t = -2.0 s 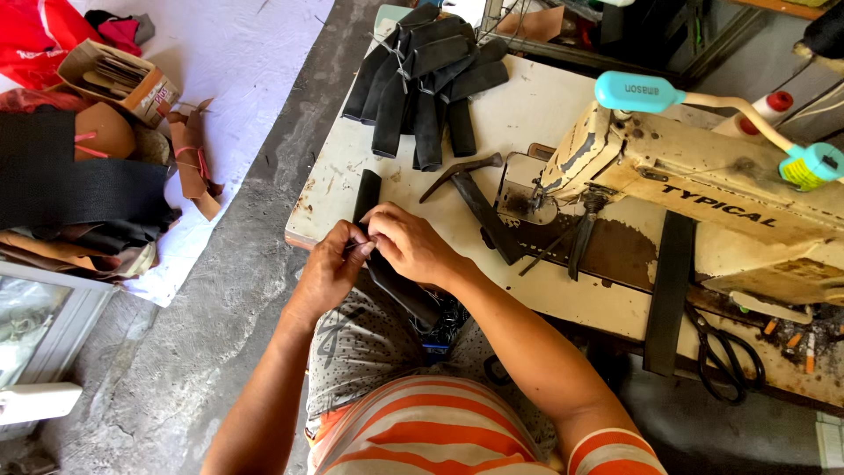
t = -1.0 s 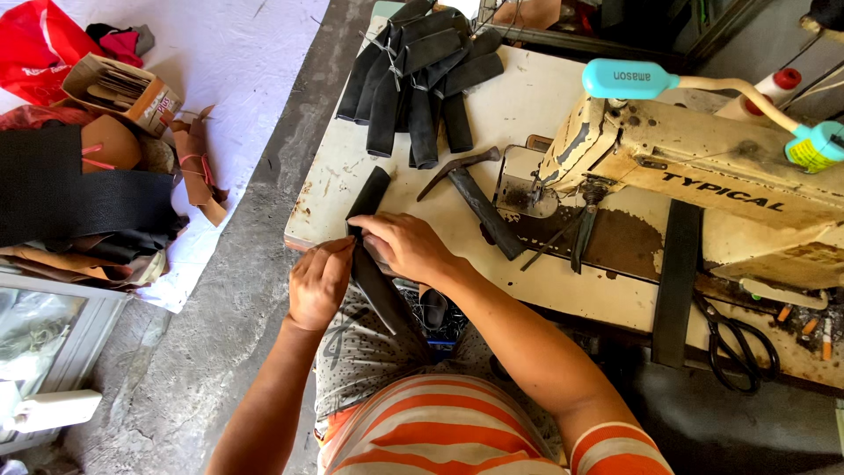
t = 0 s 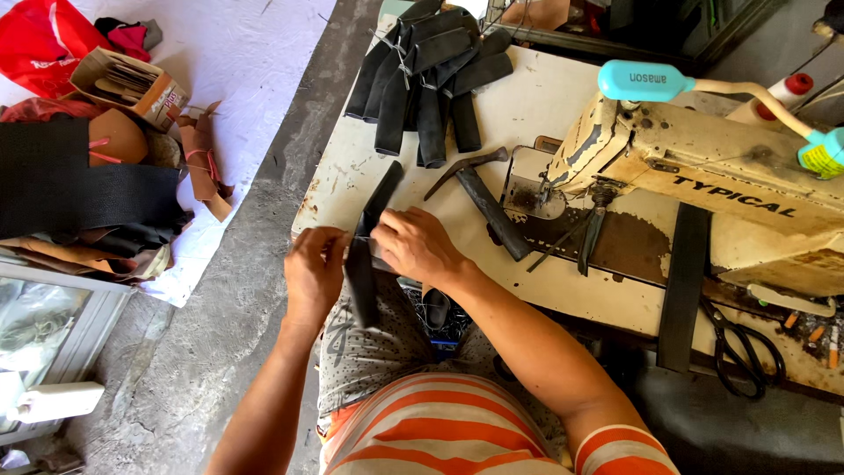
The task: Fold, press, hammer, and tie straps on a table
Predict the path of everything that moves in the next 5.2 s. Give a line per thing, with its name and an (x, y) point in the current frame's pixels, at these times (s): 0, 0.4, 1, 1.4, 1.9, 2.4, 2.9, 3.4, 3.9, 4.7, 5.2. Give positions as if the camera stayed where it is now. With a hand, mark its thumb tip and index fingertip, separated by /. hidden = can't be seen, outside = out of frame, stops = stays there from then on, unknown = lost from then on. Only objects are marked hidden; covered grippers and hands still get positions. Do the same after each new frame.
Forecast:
black strap tied with string: (359, 241) (361, 242) (386, 239) (384, 247) (387, 235) (389, 236) (386, 235) (390, 236) (389, 235) (383, 239) (381, 317)
left hand: (344, 234)/(342, 234) (352, 227)/(348, 224) (380, 233)/(385, 237) (379, 236)/(388, 235) (382, 226)/(384, 229) (385, 229)/(384, 228) (381, 228)/(383, 225) (383, 230)/(384, 231) (385, 230)/(386, 234) (364, 239)/(358, 215) (379, 337)/(380, 317)
right hand: (383, 240)/(383, 243) (373, 258)/(376, 262) (389, 258)/(388, 255) (394, 241)/(395, 241) (391, 228)/(393, 219) (397, 228)/(395, 225) (394, 230)/(396, 233) (402, 231)/(401, 228) (398, 233)/(396, 230) (405, 256)/(418, 234) (410, 314)/(402, 302)

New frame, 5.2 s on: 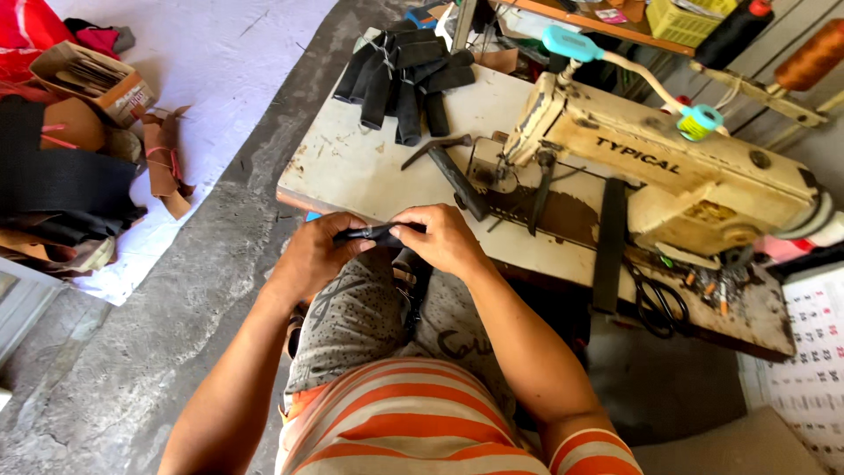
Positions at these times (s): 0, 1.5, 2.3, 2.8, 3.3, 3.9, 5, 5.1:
black strap tied with string: (371, 234) (400, 320) (422, 303) (420, 300) (429, 295) (433, 300) (424, 297) (424, 297)
left hand: (370, 248)/(370, 234) (388, 335)/(394, 328) (407, 303)/(411, 283) (406, 309)/(408, 296) (408, 297)/(422, 293) (418, 310)/(429, 301) (430, 305)/(429, 294) (432, 305)/(433, 297)
right hand: (397, 233)/(389, 225) (450, 300)/(433, 316) (419, 301)/(420, 315) (447, 302)/(465, 253) (443, 306)/(438, 284) (445, 299)/(441, 293) (435, 300)/(437, 300) (437, 299)/(438, 299)

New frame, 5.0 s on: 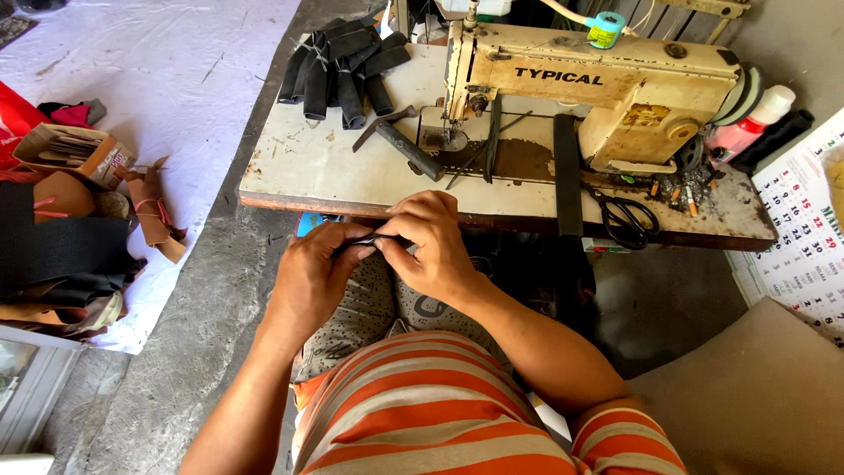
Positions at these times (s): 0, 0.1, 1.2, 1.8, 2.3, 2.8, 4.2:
black strap tied with string: (367, 239) (366, 238) (368, 232) (367, 240) (362, 248) (373, 258) (360, 255)
left hand: (373, 244)/(370, 235) (374, 243)/(373, 236) (351, 234)/(351, 231) (369, 245)/(365, 235) (343, 237)/(350, 235) (361, 256)/(363, 249) (368, 267)/(363, 249)
right hand: (379, 240)/(380, 240) (381, 239)/(380, 238) (391, 236)/(389, 223) (395, 236)/(387, 223) (399, 253)/(390, 224) (389, 257)/(376, 245) (384, 250)/(377, 241)

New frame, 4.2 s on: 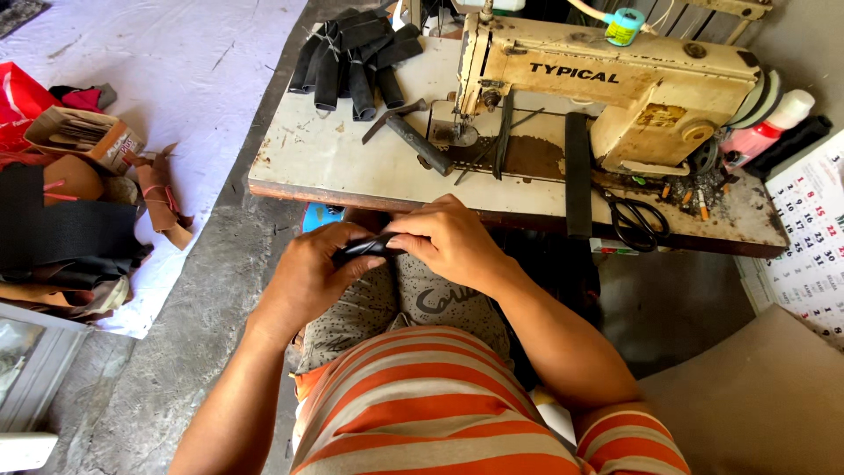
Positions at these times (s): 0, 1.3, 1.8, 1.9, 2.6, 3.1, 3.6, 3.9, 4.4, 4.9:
black strap tied with string: (368, 245) (342, 161) (329, 164) (331, 166) (329, 174) (326, 169) (329, 172) stops
hammer with black handle: (411, 137) (411, 137) (411, 137) (411, 137) (411, 137) (367, 141) (368, 150) (353, 154) (345, 151) (340, 127)
left hand: (375, 258)/(371, 240) (328, 147)/(332, 148) (326, 181)/(327, 147) (331, 184)/(325, 148) (342, 172)/(316, 151) (342, 175)/(286, 134) (341, 177)/(282, 140) (341, 176)/(282, 139) (335, 182)/(313, 163) (345, 169)/(318, 158)
right hand: (392, 241)/(385, 232) (364, 168)/(349, 160) (340, 199)/(332, 160) (341, 200)/(334, 162) (381, 154)/(391, 124) (371, 149)/(364, 148) (358, 159)/(367, 168) (350, 154)/(359, 163) (335, 154)/(348, 159) (334, 138)/(344, 145)

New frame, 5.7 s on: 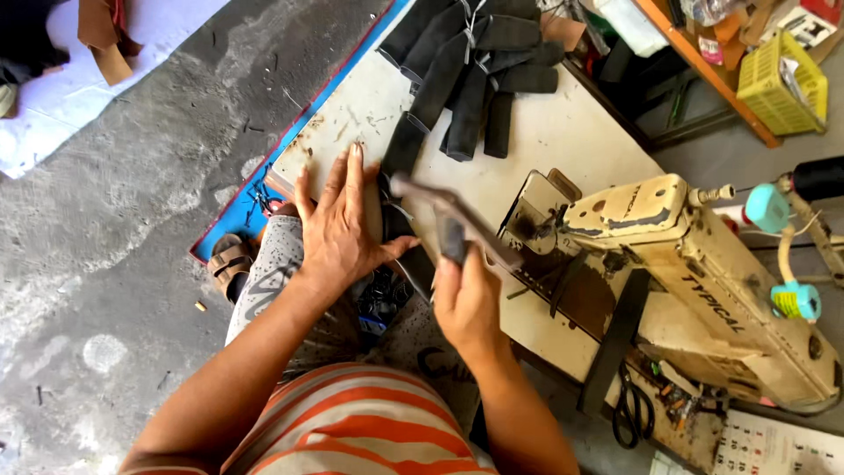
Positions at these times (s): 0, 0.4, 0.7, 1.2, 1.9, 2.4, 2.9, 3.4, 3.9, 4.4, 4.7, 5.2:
black strap tied with string: (392, 206) (389, 212) (388, 203) (375, 172) (512, 55) stops
hammer with black handle: (454, 244) (421, 252) (422, 249) (492, 230) (494, 218) (494, 218) (494, 218) (505, 209) (511, 213) stops
flat black strap: (616, 339) (616, 339) (616, 339) (616, 339) (637, 336) (574, 373) (396, 266) (357, 226) (399, 210) stops
left hand: (417, 250)/(353, 148) (414, 253)/(355, 158) (411, 247)/(359, 153) (378, 202)/(379, 168) (391, 166)/(390, 140) (387, 341)/(396, 313) (414, 305)/(415, 260) (385, 255)/(400, 204) (426, 234)/(427, 206) (428, 218)/(426, 193) (430, 212)/(426, 192) (426, 208)/(419, 197)
right hand: (431, 257)/(435, 258) (427, 275)/(434, 275) (425, 276)/(436, 276) (499, 272)/(514, 234) (607, 367)/(634, 367) (596, 441)/(598, 433) (427, 351)/(441, 330) (513, 250)/(516, 217) (422, 269)/(454, 219) (413, 260)/(445, 207) stops

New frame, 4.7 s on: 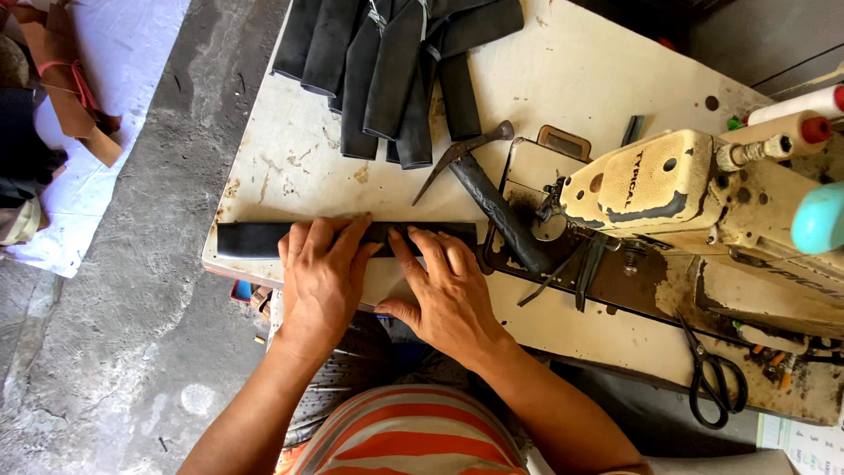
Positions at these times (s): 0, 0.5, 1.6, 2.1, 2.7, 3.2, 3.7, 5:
flat black strap: (348, 239) (348, 240) (343, 237) (347, 244) (351, 247) (354, 253) (355, 262) (357, 404)
left hand: (380, 244)/(369, 222) (378, 237)/(365, 229) (374, 233)/(366, 241) (381, 250)/(372, 253) (358, 255)/(353, 243) (345, 270)/(341, 273) (346, 296)/(352, 287) (350, 460)/(362, 448)
right hand: (374, 308)/(391, 235) (380, 308)/(393, 240) (374, 314)/(392, 240) (375, 308)/(393, 232) (375, 305)/(390, 231) (376, 303)/(388, 243) (369, 301)/(361, 251) outside

